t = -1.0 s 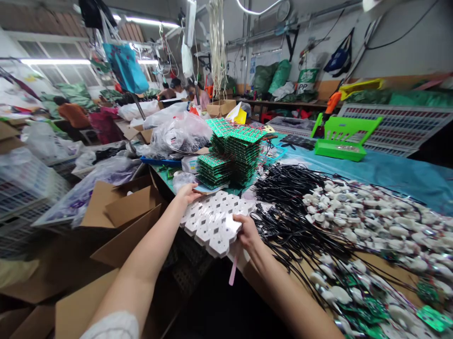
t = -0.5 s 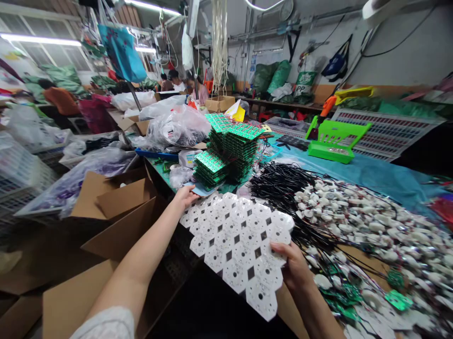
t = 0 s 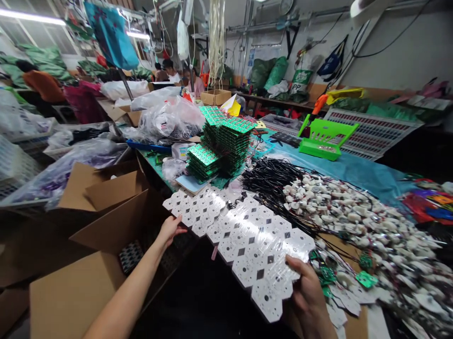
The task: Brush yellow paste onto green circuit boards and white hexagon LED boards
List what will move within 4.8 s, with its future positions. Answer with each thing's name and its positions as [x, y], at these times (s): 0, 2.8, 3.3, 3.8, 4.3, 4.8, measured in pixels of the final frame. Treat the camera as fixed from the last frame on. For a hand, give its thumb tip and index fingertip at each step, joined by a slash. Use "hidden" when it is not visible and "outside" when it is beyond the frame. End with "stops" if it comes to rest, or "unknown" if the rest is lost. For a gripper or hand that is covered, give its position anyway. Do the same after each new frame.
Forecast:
stack of white hexagon LED boards: [260, 250] hidden hidden [270, 310] [276, 315] [273, 313]
pink stick tool: [215, 251] [215, 251] [215, 251] [215, 251] [218, 226] [223, 212]
left hand: [183, 217]/[179, 218] [200, 226]/[205, 221] [187, 171]/[182, 160] [214, 230]/[209, 223] [216, 231]/[212, 226] [219, 207]/[219, 208]

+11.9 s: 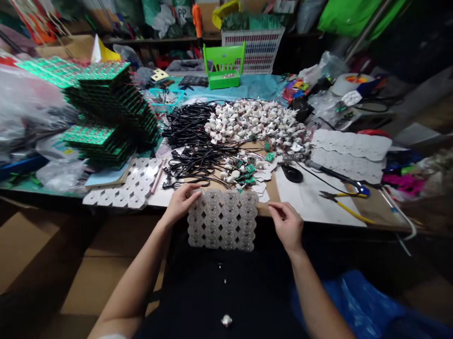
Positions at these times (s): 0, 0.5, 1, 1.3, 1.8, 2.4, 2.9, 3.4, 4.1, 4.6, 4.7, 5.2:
left hand: [200, 191]/[199, 187] [200, 192]/[198, 185] [200, 189]/[198, 185] [202, 186]/[200, 185] [203, 186]/[200, 185] [203, 186]/[200, 186] [220, 219]/[221, 217] [234, 243]/[233, 236] [239, 250]/[241, 247] [243, 245]/[243, 243] [242, 244]/[242, 243] [244, 239]/[243, 242]
right hand: [270, 206]/[267, 205] [268, 205]/[266, 205] [252, 236]/[259, 227] [253, 236]/[256, 231] [257, 231]/[259, 241] [253, 233]/[259, 236] [251, 254]/[251, 236] [244, 244]/[249, 234] [246, 244]/[251, 235] [245, 239]/[255, 235] [245, 236]/[253, 234] [247, 239]/[252, 232]

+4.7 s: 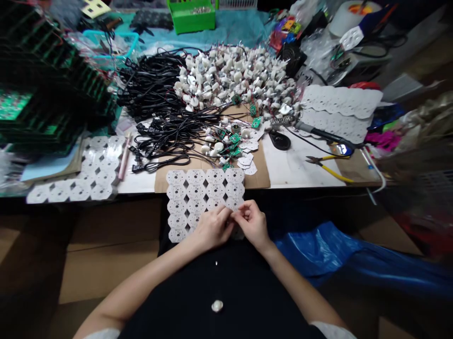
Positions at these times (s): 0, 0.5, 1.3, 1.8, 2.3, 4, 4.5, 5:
stack of white hexagon LED boards: [205, 204] [205, 204] [208, 210] [175, 209] [130, 208] outside outside [105, 186]
clear plastic wrap: hidden hidden hidden hidden [166, 219] hidden [212, 130] [320, 184]
left hand: [231, 220]/[230, 219] [232, 216]/[231, 219] [220, 200]/[209, 185] unknown
right hand: [233, 213]/[241, 210] [235, 215]/[239, 207] [251, 153]/[243, 164] [332, 157]/[330, 177] [161, 250]/[122, 213] unknown

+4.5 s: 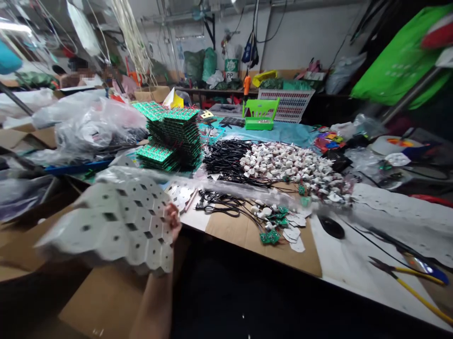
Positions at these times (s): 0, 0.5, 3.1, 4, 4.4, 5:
stack of white hexagon LED boards: [117, 224] [190, 211] [185, 175] [212, 206] [258, 199] [260, 208]
clear plastic wrap: [269, 196] [391, 277] hidden hidden hidden [318, 272]
left hand: [159, 210]/[162, 204] [157, 206]/[156, 205] [148, 189]/[154, 179] [183, 182]/[184, 182] [242, 167]/[241, 168] [255, 176]/[244, 177]

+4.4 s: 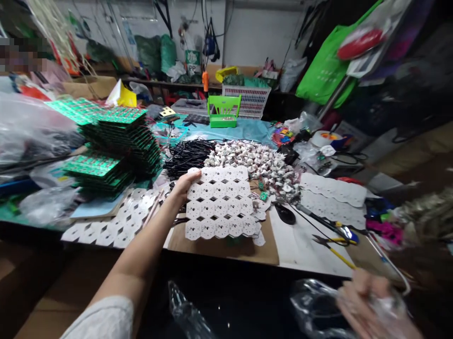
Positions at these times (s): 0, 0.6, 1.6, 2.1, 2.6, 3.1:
clear plastic wrap: hidden [270, 269] [256, 212] [236, 189] [169, 240] [162, 245]
left hand: [201, 173]/[201, 173] [217, 179]/[206, 182] [236, 267]/[241, 273] [206, 331]/[233, 305] [179, 218]/[202, 228] [161, 238]/[172, 214]

